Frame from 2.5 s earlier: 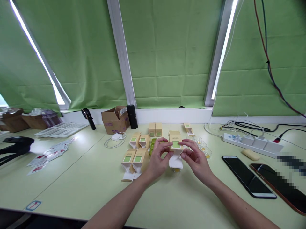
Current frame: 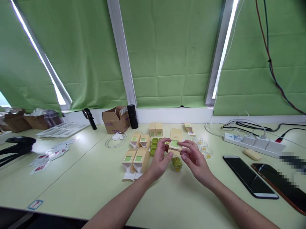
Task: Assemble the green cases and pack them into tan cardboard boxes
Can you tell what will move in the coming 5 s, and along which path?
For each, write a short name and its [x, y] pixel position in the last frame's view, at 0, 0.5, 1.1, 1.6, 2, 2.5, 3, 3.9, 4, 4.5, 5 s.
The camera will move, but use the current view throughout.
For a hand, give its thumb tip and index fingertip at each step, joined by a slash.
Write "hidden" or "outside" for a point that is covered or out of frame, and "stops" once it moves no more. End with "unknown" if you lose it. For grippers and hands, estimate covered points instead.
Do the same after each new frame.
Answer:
tan cardboard box with green label: [175, 141] [175, 141] [174, 141] [175, 141] [176, 141] [175, 141] [175, 139] [163, 138] [162, 140] [165, 145] [171, 154]
green case with clear base: [177, 164] [177, 164] [177, 164] [177, 164] [177, 164] [177, 164] [177, 164] [177, 164] [177, 164] [178, 162] [182, 159]
left hand: [173, 153]/[171, 141] [172, 152]/[169, 142] [172, 152]/[169, 143] [173, 152]/[171, 144] [175, 154]/[174, 145] [174, 152]/[174, 146] [174, 153]/[174, 143] [168, 144]/[160, 135] [166, 143]/[159, 136] [166, 149]/[160, 140] [169, 156]/[166, 144]
right hand: [182, 154]/[179, 145] [182, 155]/[178, 145] [181, 156]/[177, 147] [181, 155]/[178, 146] [182, 153]/[179, 146] [182, 153]/[178, 147] [182, 152]/[178, 144] [176, 166]/[172, 148] [177, 165]/[172, 150] [182, 166]/[177, 153] [185, 163]/[181, 150]

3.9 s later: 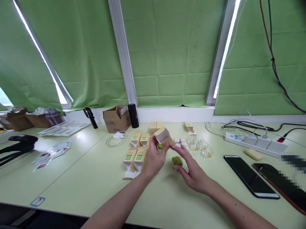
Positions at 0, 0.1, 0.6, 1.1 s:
tan cardboard box with green label: [164, 137] [163, 139] [165, 144] [171, 153]
green case with clear base: [177, 163] [177, 163] [179, 161] [183, 158]
left hand: [168, 143]/[160, 134] [167, 142]/[160, 135] [167, 148]/[161, 139] [170, 156]/[166, 143]
right hand: [176, 165]/[172, 147] [177, 164]/[173, 149] [183, 165]/[178, 152] [185, 162]/[181, 149]

